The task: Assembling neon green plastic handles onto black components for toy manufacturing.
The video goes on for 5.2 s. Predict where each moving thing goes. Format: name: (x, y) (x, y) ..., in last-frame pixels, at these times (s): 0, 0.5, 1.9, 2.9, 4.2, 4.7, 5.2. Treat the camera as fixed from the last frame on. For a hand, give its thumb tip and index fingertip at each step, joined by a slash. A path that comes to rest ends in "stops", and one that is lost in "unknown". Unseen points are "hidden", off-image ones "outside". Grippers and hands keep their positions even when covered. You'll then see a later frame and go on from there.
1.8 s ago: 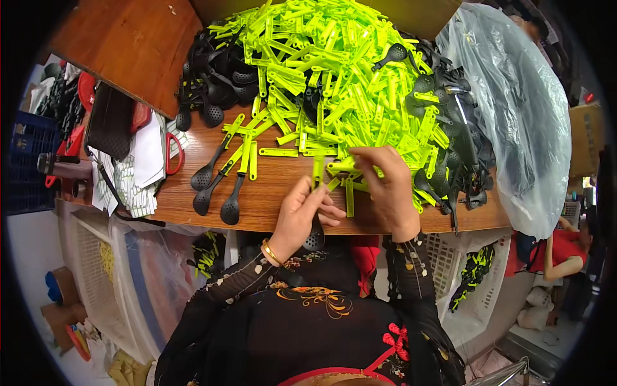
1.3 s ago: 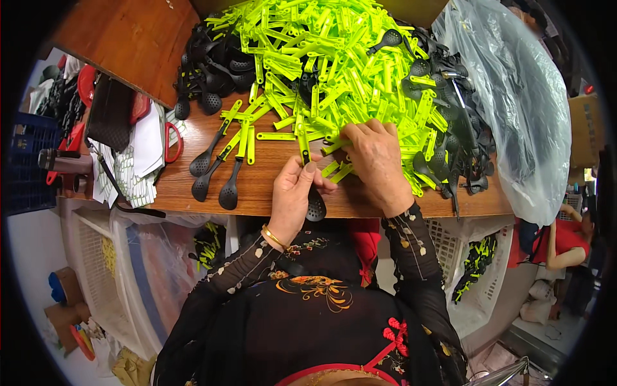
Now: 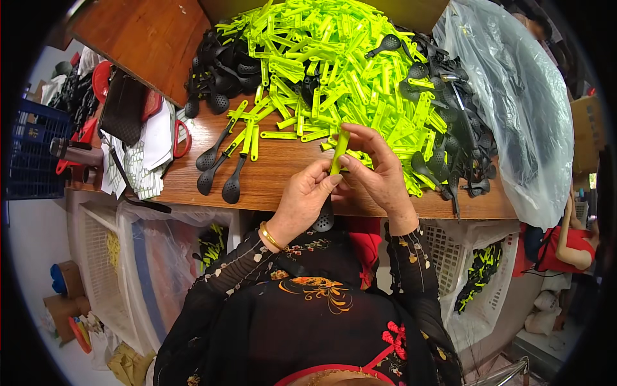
black slotted spoon with green handle: (328, 198) (341, 175) (346, 184) (345, 200) hidden hidden hidden
neon green handle piece: (340, 152) (360, 150) (367, 164) (363, 185) hidden hidden hidden
left hand: (338, 175)/(346, 168) (350, 176)/(355, 165) (351, 182)/(355, 168) (349, 198)/(356, 184) (211, 241)/(205, 242) (231, 222)/(226, 225) (235, 245)/(238, 241)
right hand: (344, 158)/(347, 128) (347, 162)/(351, 142) (358, 173)/(356, 156) (362, 192)/(356, 183) (383, 143)/(384, 133) (457, 142)/(464, 133) (436, 194)/(453, 180)

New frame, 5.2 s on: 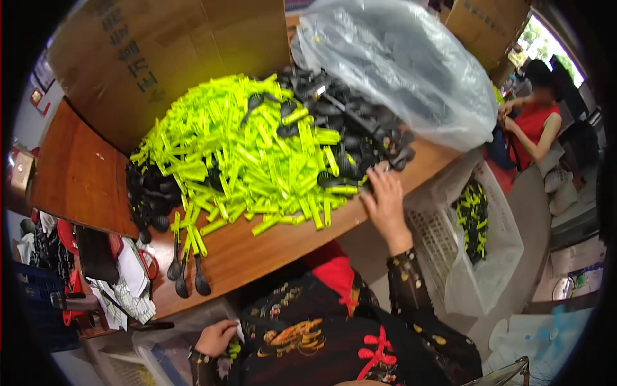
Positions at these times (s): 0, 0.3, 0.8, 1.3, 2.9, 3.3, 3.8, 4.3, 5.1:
small hammer with black grip: (349, 114) (349, 114) (349, 114) (339, 111) hidden hidden hidden (353, 93) (357, 105)
left hand: (235, 328)/(236, 324) (232, 375)/(253, 353) outside (279, 215)/(287, 205) (279, 236)/(281, 233) stops
right hand: (366, 193)/(371, 172) (345, 180)/(344, 157) (353, 147)/(352, 135) (353, 128)/(354, 115) (353, 88)/(359, 79) (346, 90)/(347, 82) (352, 98)/(350, 90) (355, 111)/(351, 101) (371, 120)/(366, 110)

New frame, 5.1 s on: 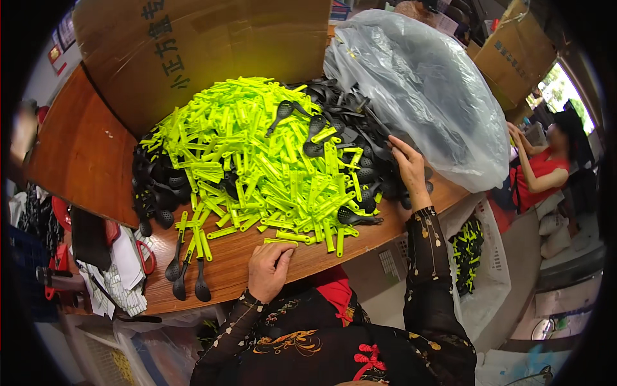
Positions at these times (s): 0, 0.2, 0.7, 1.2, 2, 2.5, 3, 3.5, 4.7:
small hammer with black grip: (385, 131) (404, 137) (451, 230) (433, 188) (403, 190) stops
black slotted toy spoon: (356, 218) (356, 218) (356, 218) (356, 218) (352, 228) (298, 233) (296, 238) (293, 232) (297, 232)
neon green handle piece: hidden hidden hidden hidden hidden hidden (332, 193) (306, 198) (308, 202)
left hand: (291, 252)/(292, 248) (290, 252)/(292, 248) (290, 253)/(291, 249) (314, 265)/(317, 255) (322, 239)/(324, 218) (297, 240)/(293, 226) (296, 225)/(300, 215) (292, 221)/(297, 209) (300, 227)/(305, 213)
right hand: (395, 148)/(392, 137) (416, 173)/(415, 160) (443, 250)/(449, 242) (416, 208)/(419, 198) (353, 228)/(354, 215) (301, 224)/(299, 210) (334, 195)/(334, 188) (311, 203)/(308, 195) (305, 199)/(285, 195)

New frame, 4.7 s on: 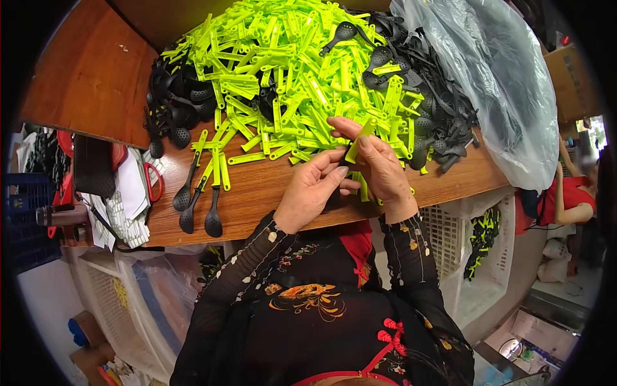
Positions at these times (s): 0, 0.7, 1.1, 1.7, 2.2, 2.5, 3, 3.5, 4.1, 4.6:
black slotted toy spoon: (339, 174) (323, 196) (291, 188) (232, 162) (238, 167) stops
neon green handle piece: (360, 141) (347, 171) (318, 181) (288, 187) (264, 192) stops
black slotted toy spoon: hidden hidden hidden hidden hidden (426, 124) (392, 142) (366, 164) (363, 148) (367, 151)
neon green handle piece: hidden hidden hidden hidden (327, 155) (327, 169) (335, 188) (327, 178) (336, 179) (340, 178)
left hand: (343, 168)/(350, 152) (336, 189)/(342, 181) (298, 193)/(305, 178) (276, 184)/(296, 162) (313, 146)/(328, 145) (330, 166)/(335, 154) (336, 178)/(346, 172) (328, 178)/(331, 162) (337, 188)/(345, 183) (338, 188)/(345, 184)
right hand: (360, 138)/(333, 127) (335, 179)/(324, 154) (336, 170)/(332, 134) (368, 99)/(370, 91) (382, 154)/(376, 138) (433, 131)/(429, 116) (390, 149)/(389, 136) (362, 166)/(363, 154) (360, 155)/(353, 144) (369, 156)/(357, 153)

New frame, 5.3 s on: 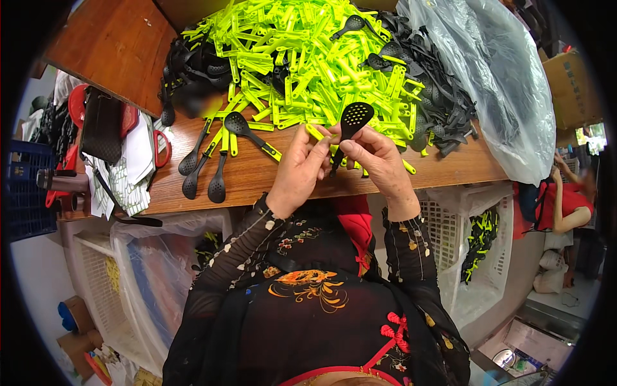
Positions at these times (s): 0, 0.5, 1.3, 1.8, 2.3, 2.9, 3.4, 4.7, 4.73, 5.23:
black slotted toy spoon: (346, 135) (341, 136) (317, 144) (316, 140) (318, 134) (325, 140) (322, 143) (322, 160) stops
neon green handle piece: (317, 134) (323, 138) (344, 147) (367, 130) (377, 118) (371, 119) (371, 121) (368, 129) (367, 128) (350, 133)
left hand: (328, 140)/(334, 135) (328, 143)/(336, 134) (324, 145)/(338, 148) (322, 138)/(324, 129) (319, 144)/(321, 119) (340, 144)/(336, 137) (343, 147)/(336, 141) (341, 162)/(342, 138) (341, 162)/(342, 138) (330, 161)/(333, 145)
right hand: (345, 143)/(337, 139) (340, 144)/(335, 139) (335, 156)/(331, 138) (370, 127)/(361, 123) (359, 122)/(368, 101) (381, 116)/(370, 106) (379, 120)/(374, 107) (372, 124)/(368, 117) (371, 124)/(366, 117) (351, 132)/(345, 129)

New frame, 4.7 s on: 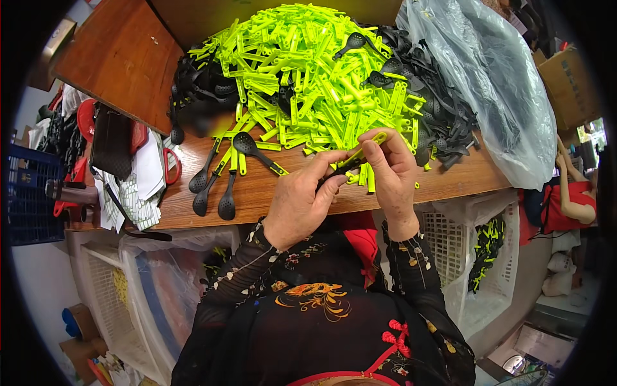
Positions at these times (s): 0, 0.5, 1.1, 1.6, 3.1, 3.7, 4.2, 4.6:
black slotted toy spoon: (326, 179) (324, 176) (317, 178) (324, 185) (330, 194) (332, 192) stops
neon green handle piece: (367, 147) (352, 152) (342, 159) (347, 164) (324, 162) (335, 158) (327, 160) (335, 160)
neon green handle piece: hidden hidden hidden hidden (384, 130) (349, 150) (376, 135) (378, 135)
left hand: (344, 180)/(344, 157) (334, 179)/(337, 164) (332, 175)/(335, 167) (339, 181)/(342, 172) (331, 169)/(342, 163) (338, 170)/(345, 164) (332, 165)/(337, 164) (338, 168)/(345, 163)
right hand: (371, 143)/(366, 136) (352, 151)/(347, 148) (332, 166)/(339, 155) (337, 176)/(338, 170) (382, 129)/(384, 122) (357, 150)/(353, 133) (376, 140)/(378, 129) (389, 126)/(387, 113)

